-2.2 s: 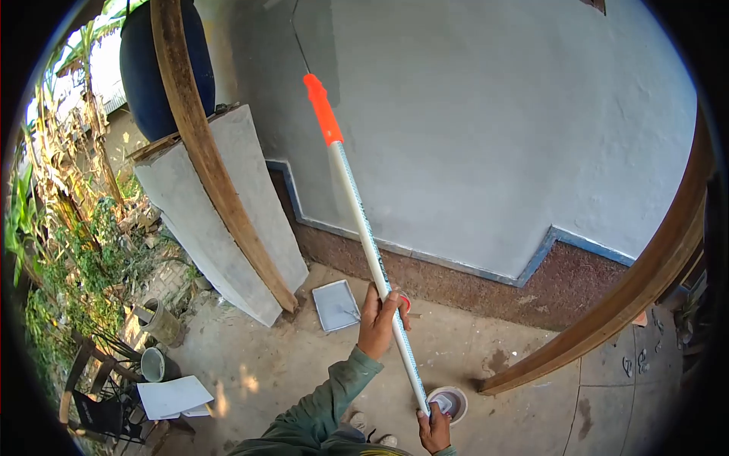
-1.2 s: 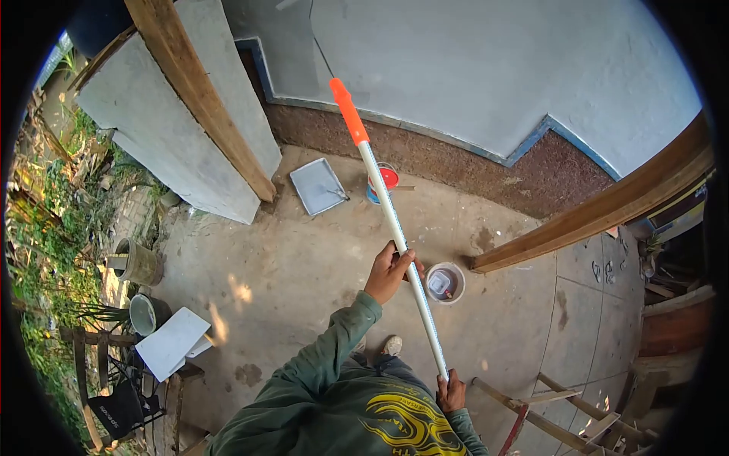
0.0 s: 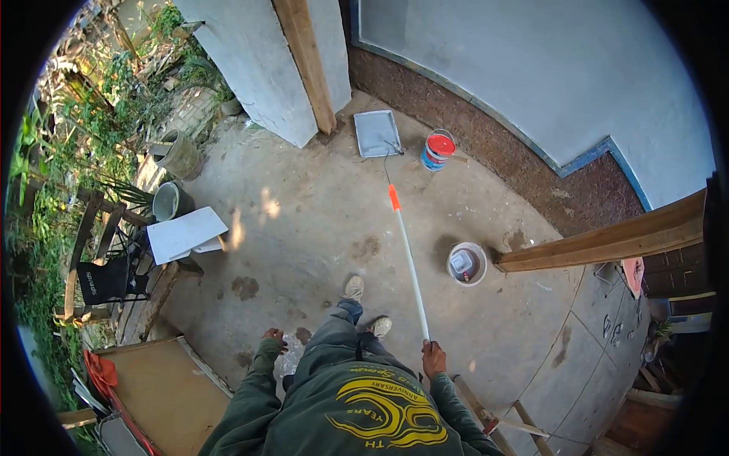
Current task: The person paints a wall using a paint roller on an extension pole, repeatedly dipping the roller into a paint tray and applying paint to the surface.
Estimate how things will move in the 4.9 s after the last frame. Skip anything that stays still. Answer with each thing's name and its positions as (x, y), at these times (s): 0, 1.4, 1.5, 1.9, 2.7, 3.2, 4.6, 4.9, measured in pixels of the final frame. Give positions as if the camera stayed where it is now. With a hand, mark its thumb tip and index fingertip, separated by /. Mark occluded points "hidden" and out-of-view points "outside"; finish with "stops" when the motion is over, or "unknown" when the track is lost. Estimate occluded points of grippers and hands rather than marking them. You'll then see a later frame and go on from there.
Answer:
paint roller on extension pole: (407, 245) (397, 198) (397, 202) (399, 225) (395, 208) (397, 219) (389, 211) (391, 223)
right hand: (427, 340)/(427, 348) (420, 273)/(419, 285) (420, 285)/(420, 294) (420, 317)/(422, 317) (422, 283)/(420, 299) (429, 299)/(427, 313) (421, 284)/(419, 300) (426, 300)/(424, 315)

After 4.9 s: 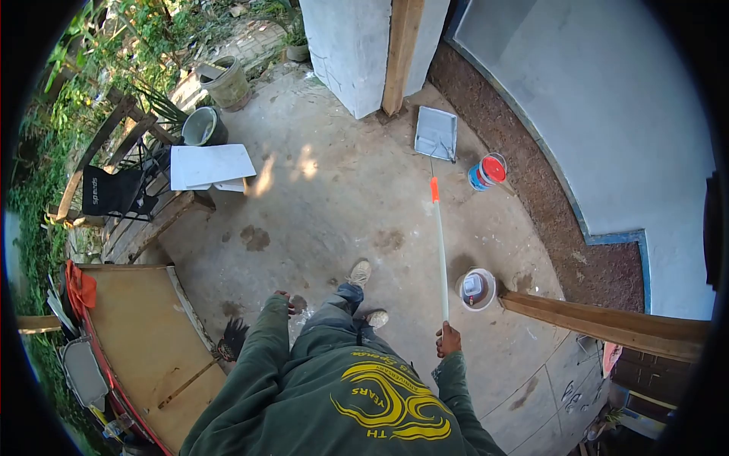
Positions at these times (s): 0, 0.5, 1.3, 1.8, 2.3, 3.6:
paint roller on extension pole: (441, 236) (450, 239) (449, 223) (447, 234) (446, 246) (566, 76)
left hand: (288, 293)/(287, 294) (295, 306)/(295, 307) (297, 300)/(297, 301) (304, 307)/(302, 309) (303, 295)/(302, 297) (503, 196)/(506, 192)
right hand: (447, 319)/(440, 333) (458, 334)/(451, 347) (457, 299)/(451, 313) (456, 318)/(449, 331) (454, 331)/(447, 344) (501, 309)/(503, 305)

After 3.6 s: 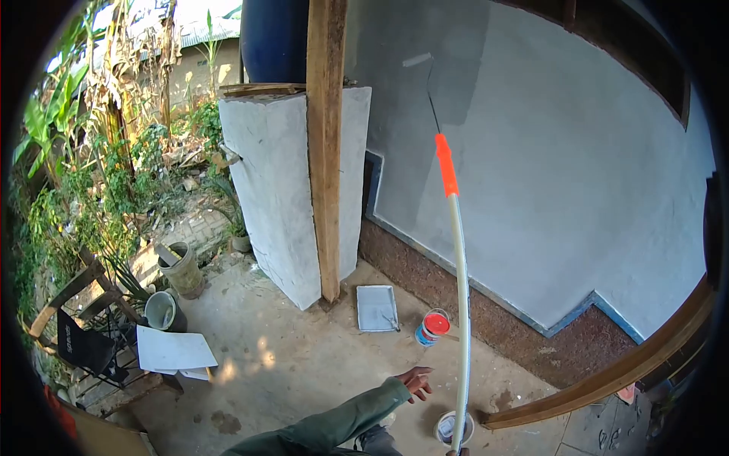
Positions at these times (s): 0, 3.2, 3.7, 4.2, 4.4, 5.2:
paint roller on extension pole: (460, 245) hidden (473, 106) (480, 116) (488, 118) (494, 102)

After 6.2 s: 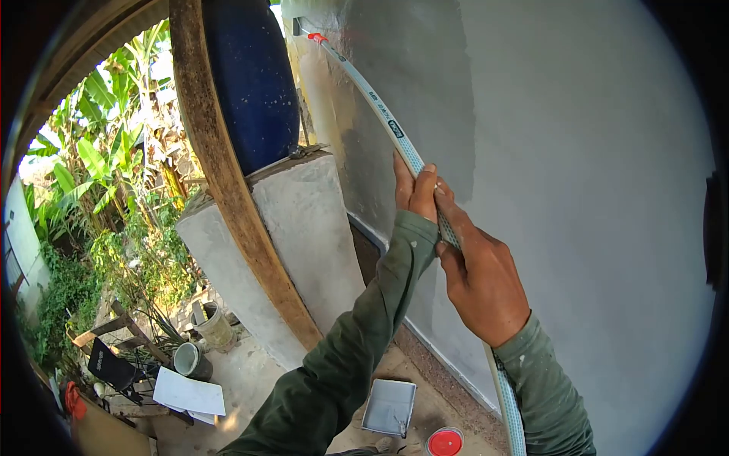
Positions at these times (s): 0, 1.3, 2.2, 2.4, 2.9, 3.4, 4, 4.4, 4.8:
paint roller on extension pole: (399, 135) (368, 123) (335, 87) (335, 83) (334, 83) (363, 104) (416, 147) (443, 186) (444, 209)
left hand: (433, 168)/(403, 149) (391, 145)/(373, 131) (345, 95)/(344, 91) (343, 89)/(344, 87) (342, 87)/(344, 87) (383, 124)/(368, 113) (451, 188)/(423, 166) (494, 265)/(460, 228) (507, 339)/(475, 295)
right hand: (449, 252)/(450, 199) (401, 206)/(402, 168) (351, 132)/(352, 117) (348, 121)/(352, 104) (345, 119)/(349, 102) (391, 168)/(392, 141) (465, 263)/(468, 214) (502, 348)/(506, 301) (508, 414)/(516, 371)

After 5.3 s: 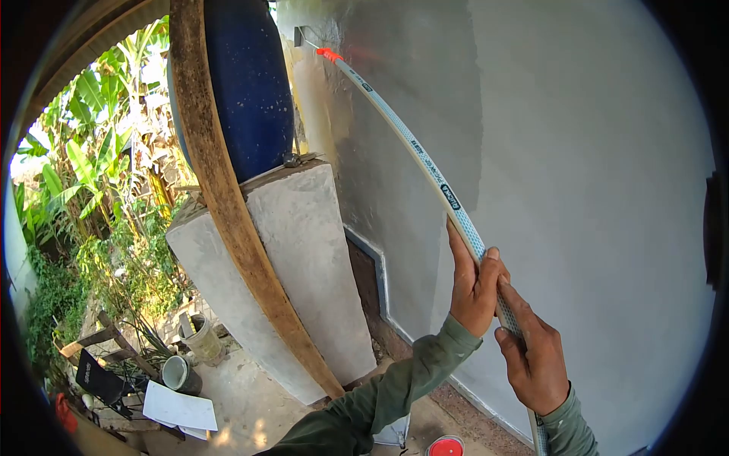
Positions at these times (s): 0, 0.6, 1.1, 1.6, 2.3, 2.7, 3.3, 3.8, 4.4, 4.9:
paint roller on extension pole: (444, 190) (386, 127) (359, 108) (357, 107) (421, 145) (463, 188) (466, 187) (476, 233) (403, 195) (350, 142)
left hand: (492, 253)/(453, 219) (413, 153)/(389, 139) (373, 115)/(363, 106) (369, 114)/(361, 109) (454, 181)/(422, 163) (504, 242)/(467, 215) (507, 236)/(468, 203) (542, 363)/(502, 320) (440, 249)/(410, 212) (361, 156)/(361, 142)
right hand: (506, 334)/(511, 282) (429, 212)/(427, 172) (386, 154)/(384, 128) (378, 152)/(377, 138) (474, 249)/(475, 201) (522, 326)/(525, 274) (525, 320)/(528, 268) (544, 425)/(550, 388) (476, 379)/(482, 331) (389, 254)/(393, 214)

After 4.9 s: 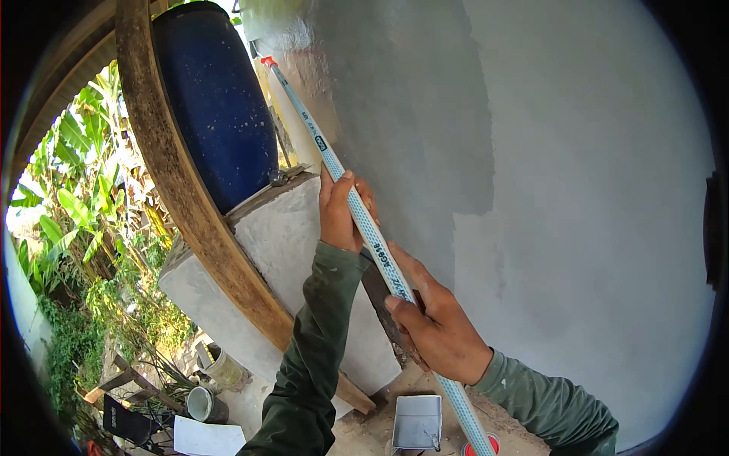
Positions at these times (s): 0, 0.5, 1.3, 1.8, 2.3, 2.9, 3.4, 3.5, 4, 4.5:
paint roller on extension pole: (330, 160) (306, 140) (427, 203) (506, 258) (433, 210) (336, 154) (321, 147) (329, 147) (416, 192) (359, 153)
left hand: (348, 172)/(347, 154) (314, 135)/(313, 141) (471, 248)/(427, 215) (578, 355)/(525, 314) (481, 262)/(441, 217) (346, 156)/(346, 155) (331, 146)/(329, 152) (338, 148)/(337, 153) (441, 217)/(423, 195) (367, 157)/(365, 163)
right hand: (400, 302)/(398, 247) (341, 229)/(345, 198) (526, 396)/(523, 341) outside/(594, 421) (536, 411)/(534, 355) (386, 270)/(386, 232) (362, 244)/(364, 216) (373, 248)/(373, 217) (499, 358)/(493, 311) (417, 265)/(410, 231)

